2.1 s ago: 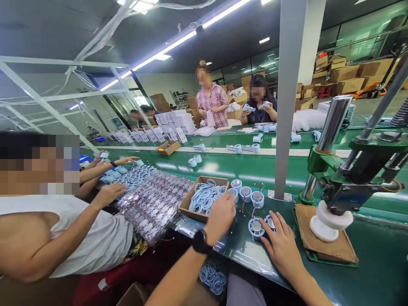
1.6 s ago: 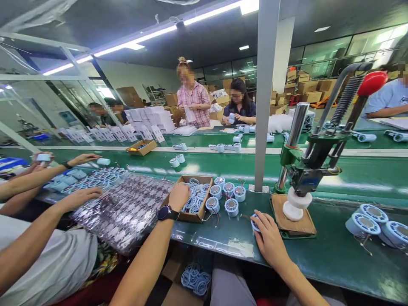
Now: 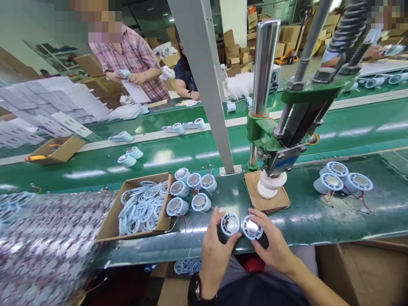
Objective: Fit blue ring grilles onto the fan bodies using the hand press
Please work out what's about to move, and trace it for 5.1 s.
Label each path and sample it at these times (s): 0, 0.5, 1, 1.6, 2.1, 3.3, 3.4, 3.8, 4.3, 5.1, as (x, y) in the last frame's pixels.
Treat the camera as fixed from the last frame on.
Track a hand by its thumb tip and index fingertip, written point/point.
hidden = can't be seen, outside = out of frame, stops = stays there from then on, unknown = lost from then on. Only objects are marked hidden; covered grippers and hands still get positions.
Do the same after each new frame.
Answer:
light blue fan body: (252, 228) (251, 225) (251, 225) (247, 233) (247, 234) (248, 231) (248, 232) (249, 230) (251, 245) (253, 250)
blue ring grille: (230, 224) (252, 259) (248, 251) (247, 230) (247, 230) (248, 229) (248, 229) (249, 229) (251, 241) (252, 247)
left hand: (235, 227)/(218, 207) (259, 294)/(215, 236) (262, 282)/(249, 230) (256, 243)/(244, 218) (256, 243)/(245, 220) (250, 239)/(246, 216) (250, 238)/(246, 217) (249, 240)/(245, 216) (261, 253)/(248, 229) (263, 263)/(249, 233)
right hand: (257, 236)/(247, 218) (258, 252)/(244, 236) (252, 248)/(240, 233) (246, 240)/(248, 213) (249, 237)/(250, 211) (256, 239)/(246, 212) (256, 239)/(245, 213) (257, 238)/(245, 214) (254, 256)/(248, 224) (252, 265)/(253, 230)

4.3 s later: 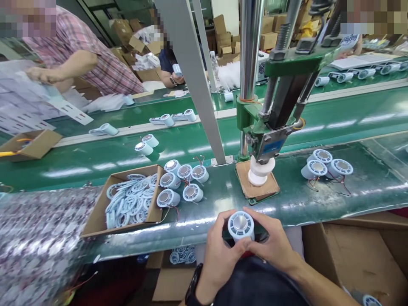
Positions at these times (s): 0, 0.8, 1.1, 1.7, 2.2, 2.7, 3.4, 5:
light blue fan body: (241, 229) (242, 232) (242, 234) (243, 235) (242, 236) (240, 240) (241, 242) (242, 254)
blue ring grille: (241, 225) (242, 230) (241, 231) (244, 233) (242, 233) (243, 238) (244, 241) (242, 253)
left hand: (250, 234)/(238, 215) (251, 243)/(239, 218) (250, 244)/(239, 218) (254, 250)/(241, 217) (253, 251)/(241, 216) (254, 252)/(247, 224) (256, 261)/(249, 229) (253, 290)/(243, 229)
right hand: (245, 238)/(239, 210) (241, 246)/(242, 214) (241, 250)/(242, 214) (242, 239)/(234, 216) (242, 236)/(234, 214) (247, 241)/(230, 222) (252, 247)/(231, 225) (250, 285)/(249, 218)

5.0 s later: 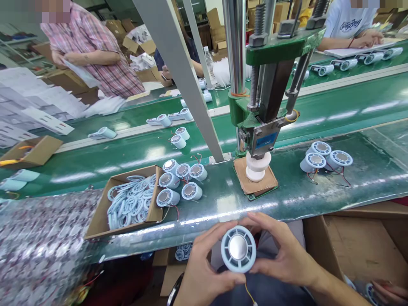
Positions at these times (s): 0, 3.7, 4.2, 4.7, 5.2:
light blue fan body: (238, 249) hidden (303, 160) stops
blue ring grille: (238, 248) hidden (305, 157) stops
light blue fan body: hidden hidden (202, 186) (239, 206) (239, 206)
left hand: (249, 283)/(240, 224) (207, 177)/(205, 162) (120, 204)/(122, 204) (204, 215)/(201, 206) (206, 216)/(207, 197)

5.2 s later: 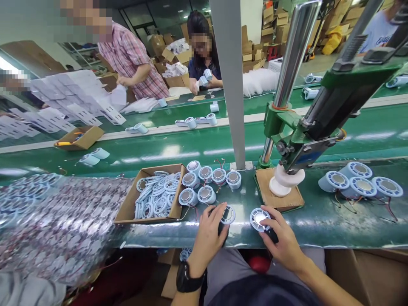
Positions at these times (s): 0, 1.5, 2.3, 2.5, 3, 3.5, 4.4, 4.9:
light blue fan body: (260, 220) (253, 223) (255, 223) (254, 222) (257, 240) (263, 251) (266, 266) (264, 269)
blue ring grille: (228, 215) (253, 221) (255, 221) (254, 220) (257, 235) (263, 247) (266, 264) (267, 268)
left hand: (223, 224)/(225, 205) (251, 229)/(243, 203) (255, 229)/(250, 210) (255, 229)/(250, 210) (260, 246)/(247, 217) (268, 264)/(244, 219) (279, 292)/(253, 235) (267, 274)/(264, 244)
right hand: (264, 228)/(260, 223) (260, 231)/(255, 207) (262, 230)/(264, 205) (262, 230)/(253, 207) (262, 249)/(270, 211) (265, 259)/(266, 231) (265, 283)/(296, 236) (273, 251)/(252, 242)

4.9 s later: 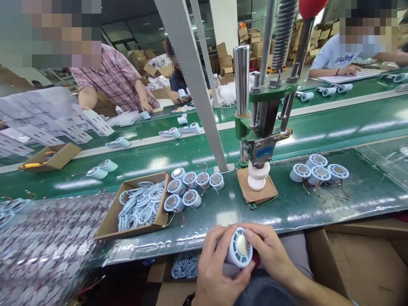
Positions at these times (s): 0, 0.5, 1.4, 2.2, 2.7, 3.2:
light blue fan body: (238, 248) (235, 246) (238, 246) (239, 243) (237, 247) (233, 240)
blue ring grille: (241, 247) (240, 242) (242, 242) (241, 239) (240, 242) (234, 236)
left hand: (243, 253)/(237, 227) (243, 252)/(235, 224) (251, 253)/(240, 224) (252, 263)/(240, 223) (248, 275)/(236, 227) (234, 262)/(229, 221)
right hand: (243, 231)/(229, 229) (242, 212)/(233, 233) (239, 224)/(237, 233) (248, 229)/(234, 225) (247, 235)/(233, 226) (245, 230)/(231, 221)

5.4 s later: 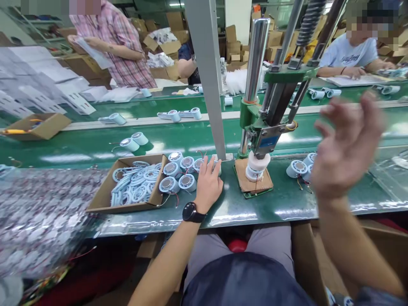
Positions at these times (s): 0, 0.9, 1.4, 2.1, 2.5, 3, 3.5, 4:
light blue fan body: (255, 172) (286, 175) stops
light blue fan body: (213, 164) (218, 184) (231, 199) (231, 201) (229, 202) (232, 209) (233, 211) (233, 215)
blue ring grille: hidden hidden (205, 206) (231, 200) (229, 201) (232, 209) (233, 213) (231, 217)
left hand: (217, 178)/(224, 162) (139, 169)/(140, 169) (204, 203)/(205, 192) (229, 209)/(228, 187) (227, 209)/(226, 188) (233, 218)/(220, 196) (235, 229)/(213, 195) (230, 236)/(206, 194)
right hand: (321, 126)/(361, 81) (269, 185)/(268, 171) (232, 207)/(223, 200) (232, 209)/(234, 185) (234, 211)/(234, 186) (239, 213)/(233, 190) (231, 221)/(251, 188) (235, 221)/(254, 196)

